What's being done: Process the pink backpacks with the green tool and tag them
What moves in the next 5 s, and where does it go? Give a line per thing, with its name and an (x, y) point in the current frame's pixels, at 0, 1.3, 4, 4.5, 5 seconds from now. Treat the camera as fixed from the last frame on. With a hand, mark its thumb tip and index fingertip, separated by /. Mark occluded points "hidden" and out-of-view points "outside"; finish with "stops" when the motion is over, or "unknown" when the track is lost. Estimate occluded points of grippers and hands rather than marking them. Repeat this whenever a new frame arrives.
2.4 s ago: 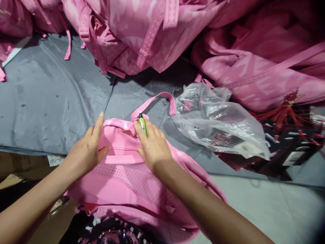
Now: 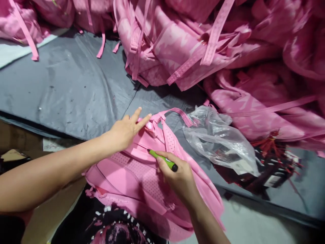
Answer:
pink patterned backpack: (150, 180) (166, 180) (151, 180) (144, 178) (150, 198)
green pen-shaped tool: (163, 160) (146, 158) hidden hidden (205, 180)
small black tag: hidden hidden hidden (218, 154) (171, 161)
left hand: (129, 133)/(149, 115) (123, 134)/(150, 115) (124, 134)/(148, 116) (126, 135)/(147, 115) (167, 160)/(161, 164)
right hand: (156, 157)/(152, 153) (142, 158)/(136, 149) unknown

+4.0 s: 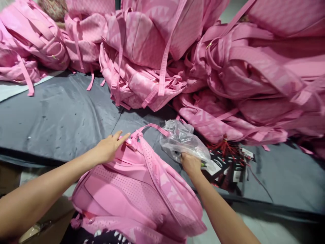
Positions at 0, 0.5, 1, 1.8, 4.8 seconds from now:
pink patterned backpack: (135, 190) (129, 189) (129, 200) (126, 192) hidden
pink patterned backpack: (170, 24) (170, 24) (170, 24) (170, 24) (153, 30)
green pen-shaped tool: hidden hidden (164, 175) (148, 157) hidden
small black tag: hidden (187, 159) (143, 166) (121, 163) hidden
left hand: (110, 152)/(128, 134) (112, 152)/(127, 134) (139, 166)/(137, 170) (108, 166)/(100, 147) unknown

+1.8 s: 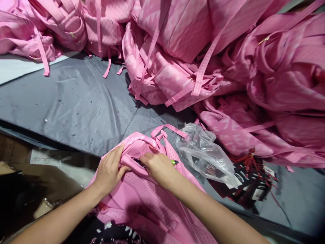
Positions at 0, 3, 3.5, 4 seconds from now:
pink patterned backpack: (147, 197) hidden (50, 94) (50, 94)
pink patterned backpack: (213, 20) (200, 9) (188, 41) (157, 118)
right hand: (144, 165)/(144, 166) outside unknown

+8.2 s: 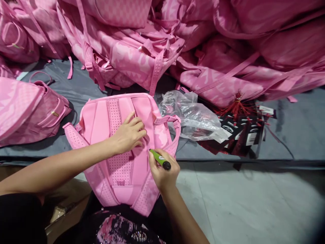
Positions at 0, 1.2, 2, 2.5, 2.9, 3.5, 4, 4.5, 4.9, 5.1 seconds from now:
pink patterned backpack: (123, 149) (117, 140) (116, 138) (117, 141) (117, 146) (122, 156) (119, 219) (137, 201) (141, 187) (142, 186)
green pen-shaped tool: (160, 159) (162, 133) (158, 128) (162, 138) (162, 139) (157, 137) (168, 239) (142, 186) (152, 175) (152, 168)
left hand: (143, 142)/(142, 136) (138, 137)/(139, 139) (138, 136)/(139, 139) (139, 136)/(139, 138) (140, 137)/(140, 139) (138, 135)/(138, 133) (135, 189)/(116, 160) (127, 158)/(136, 142) (133, 153)/(144, 124) (135, 148)/(143, 123)
right hand: (152, 153)/(155, 152) (148, 135)/(160, 150) (146, 133)/(160, 141) (150, 139)/(152, 141) (150, 139)/(150, 142) (147, 141)/(155, 144) (142, 200)/(132, 204) (139, 178)/(131, 176) (140, 175)/(138, 162) (143, 165)/(142, 153)

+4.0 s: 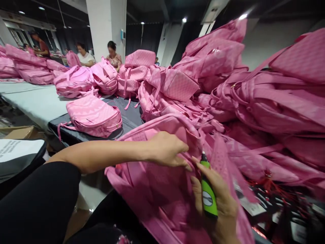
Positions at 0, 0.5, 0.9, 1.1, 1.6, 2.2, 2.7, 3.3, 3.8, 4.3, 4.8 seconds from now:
pink patterned backpack: (175, 183) (171, 199) (170, 199) (170, 198) (167, 191) (167, 185) (165, 181) (164, 184) (164, 183) (169, 188) (168, 189)
green pen-shaped tool: (208, 188) (176, 192) (183, 190) (183, 187) (177, 178) (174, 178) (168, 175) (171, 177) (170, 175) stops
left hand: (190, 169)/(177, 157) (167, 169)/(180, 159) (165, 173)/(183, 153) (167, 169)/(182, 153) (166, 166)/(178, 150) (163, 162)/(174, 146) (163, 161)/(173, 146) (163, 159)/(172, 146) (162, 159)/(171, 146) (160, 159)/(169, 145) (161, 161)/(167, 146)
right hand: (191, 178)/(196, 164) (174, 186)/(169, 181) (172, 188)/(173, 177) (175, 182)/(175, 173) (172, 177)/(170, 177) (169, 176)/(168, 172) (164, 173)/(163, 170) stops

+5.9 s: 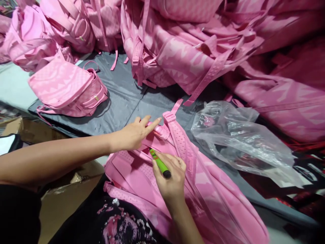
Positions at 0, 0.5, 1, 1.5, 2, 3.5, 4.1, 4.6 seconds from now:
pink patterned backpack: (180, 186) (175, 183) (167, 182) (163, 178) (162, 178) (163, 176) (154, 174) (166, 172)
green pen-shaped tool: (160, 164) (156, 163) (142, 155) (142, 154) (150, 158) (148, 156) (234, 200) hidden
left hand: (139, 139)/(159, 119) (138, 139)/(148, 113) (136, 138)/(142, 110) (136, 137)/(142, 111) (137, 137)/(143, 112) (136, 136)/(143, 113) (139, 135)/(143, 113) (137, 138)/(142, 116)
right hand: (154, 160)/(154, 154) (150, 161)/(149, 154) (141, 155)/(138, 148) (141, 153)/(138, 146) (145, 156)/(142, 147) (142, 153)/(138, 145) (210, 172)/(201, 164) (225, 145)/(221, 142)

